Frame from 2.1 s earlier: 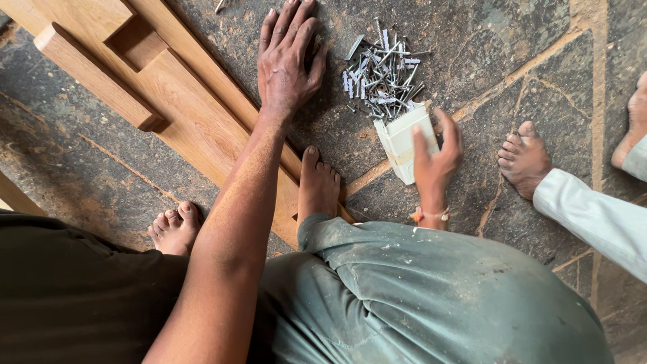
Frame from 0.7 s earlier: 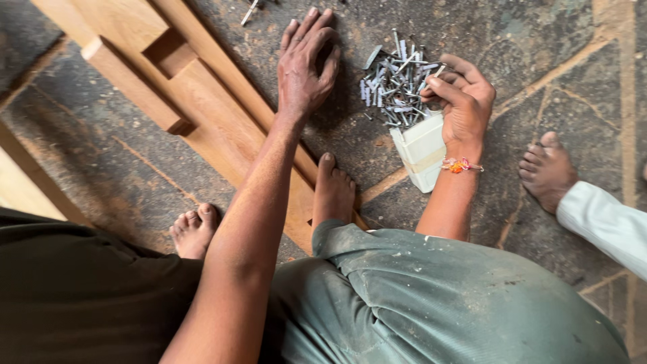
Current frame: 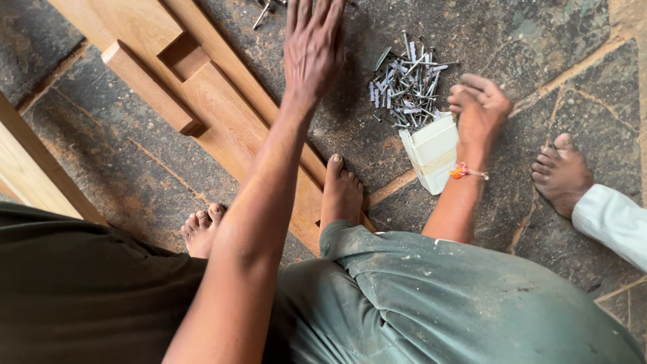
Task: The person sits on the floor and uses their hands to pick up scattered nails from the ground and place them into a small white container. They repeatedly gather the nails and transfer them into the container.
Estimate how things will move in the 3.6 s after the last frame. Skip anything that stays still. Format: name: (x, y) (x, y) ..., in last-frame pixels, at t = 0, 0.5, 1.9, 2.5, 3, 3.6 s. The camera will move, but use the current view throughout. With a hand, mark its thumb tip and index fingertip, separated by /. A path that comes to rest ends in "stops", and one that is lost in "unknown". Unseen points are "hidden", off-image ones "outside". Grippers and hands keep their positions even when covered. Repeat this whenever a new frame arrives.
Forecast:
small white plastic container: (432, 154) (432, 154) (432, 154) (413, 164) (421, 164) (421, 164)
right hand: (457, 89)/(463, 76) (438, 99)/(440, 94) (445, 123)/(456, 117) (394, 161)/(446, 123) (380, 126)/(431, 89) (339, 109)/(379, 68)

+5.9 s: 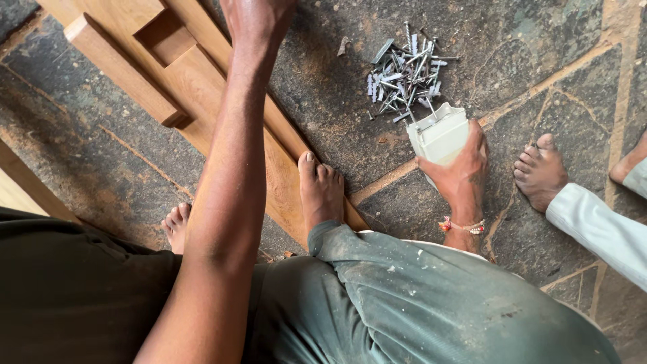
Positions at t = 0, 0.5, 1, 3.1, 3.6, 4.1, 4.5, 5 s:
small white plastic container: (441, 140) (447, 149) (462, 131) hidden (340, 18) (361, 21) (405, 24) (407, 26)
few nails and wall plugs: hidden hidden hidden hidden (451, 117) (480, 114) (461, 78) (438, 59)
right hand: (421, 160)/(472, 118) (426, 178)/(478, 131) (419, 149)/(505, 112) (420, 107)/(441, 83) (452, 110)/(467, 95) (499, 111)/(525, 91) (478, 70)/(511, 51) (423, 66)/(470, 32)

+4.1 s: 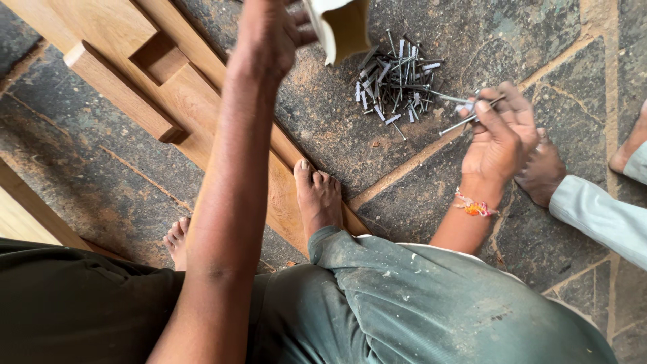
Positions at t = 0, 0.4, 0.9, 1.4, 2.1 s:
small white plastic container: (340, 26) (380, 26) (384, 28) (381, 28) (362, 26)
few nails and wall plugs: (465, 109) (439, 72) (414, 55) (416, 55) hidden
left hand: outside outside outside/(353, 8) outside/(343, 9) outside
right hand: (483, 104)/(506, 84) (454, 63)/(483, 42) (402, 64)/(442, 27) (442, 67)/(460, 43) (426, 107)/(431, 103)

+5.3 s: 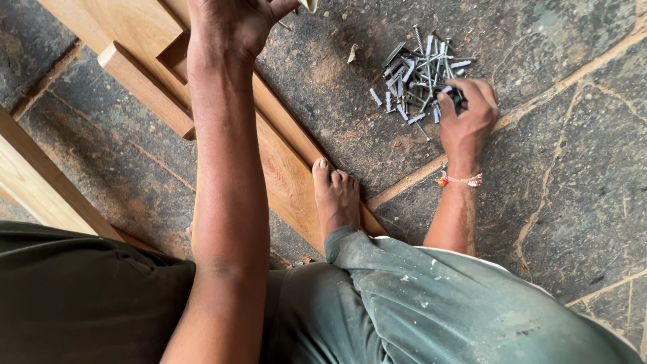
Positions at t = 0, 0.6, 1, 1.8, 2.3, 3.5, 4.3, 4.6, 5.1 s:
right hand: (438, 93)/(449, 84) (471, 105)/(477, 101) (467, 106)/(477, 100) (460, 112)/(479, 106) (448, 98)/(464, 94) (410, 114)/(416, 114) (403, 99)/(405, 87) (423, 110)/(425, 107) (420, 120)/(418, 118)

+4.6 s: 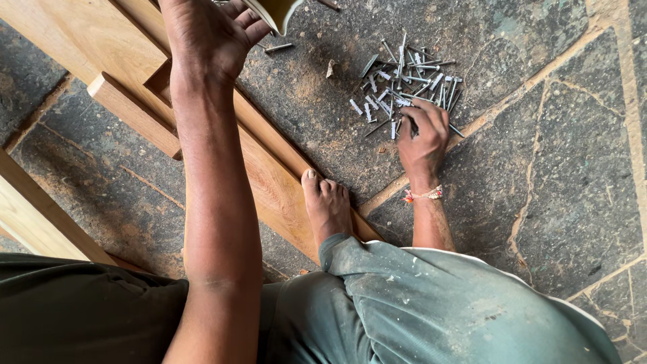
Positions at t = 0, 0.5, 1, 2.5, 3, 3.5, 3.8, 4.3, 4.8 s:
small white plastic container: (275, 13) (274, 13) (273, 14) outside outside outside outside outside outside
right hand: (404, 117)/(406, 114) (401, 127)/(399, 125) (396, 114)/(401, 115) (358, 146)/(365, 130) (464, 129)/(473, 112) (462, 138)/(464, 137) (458, 146)/(462, 144) (428, 119)/(460, 103) (411, 102)/(454, 89)

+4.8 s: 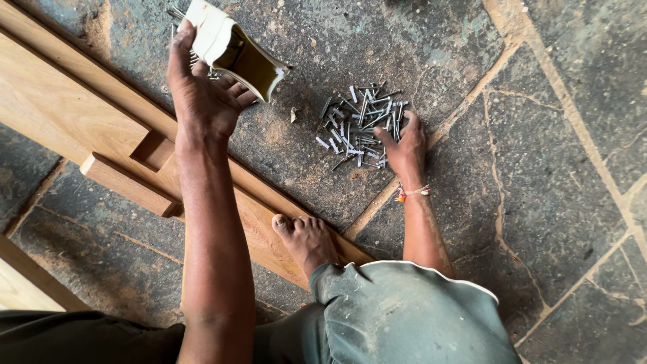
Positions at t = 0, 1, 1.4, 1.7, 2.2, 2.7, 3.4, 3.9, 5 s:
small white plastic container: (235, 51) (242, 52) (244, 54) (243, 54) (246, 54) (246, 54) (248, 54) (250, 55) (310, 81)
handful of metal nails: hidden hidden hidden hidden (387, 126) (392, 120) (413, 140) (408, 148) (340, 112)
left hand: (186, 36)/(203, 50) (195, 38)/(214, 47) (194, 38)/(209, 43) (194, 38)/(213, 44) (198, 37)/(217, 46) (198, 38)/(216, 47) (199, 38)/(216, 48) (202, 40)/(220, 48) (291, 57)/(278, 70)
right hand: (374, 129)/(409, 111) (359, 133)/(406, 107) (360, 134)/(405, 110) (367, 133)/(398, 111) (384, 126)/(401, 114) (381, 133)/(400, 113) (414, 139)/(408, 128) (418, 130)/(399, 131) (331, 122)/(341, 99)

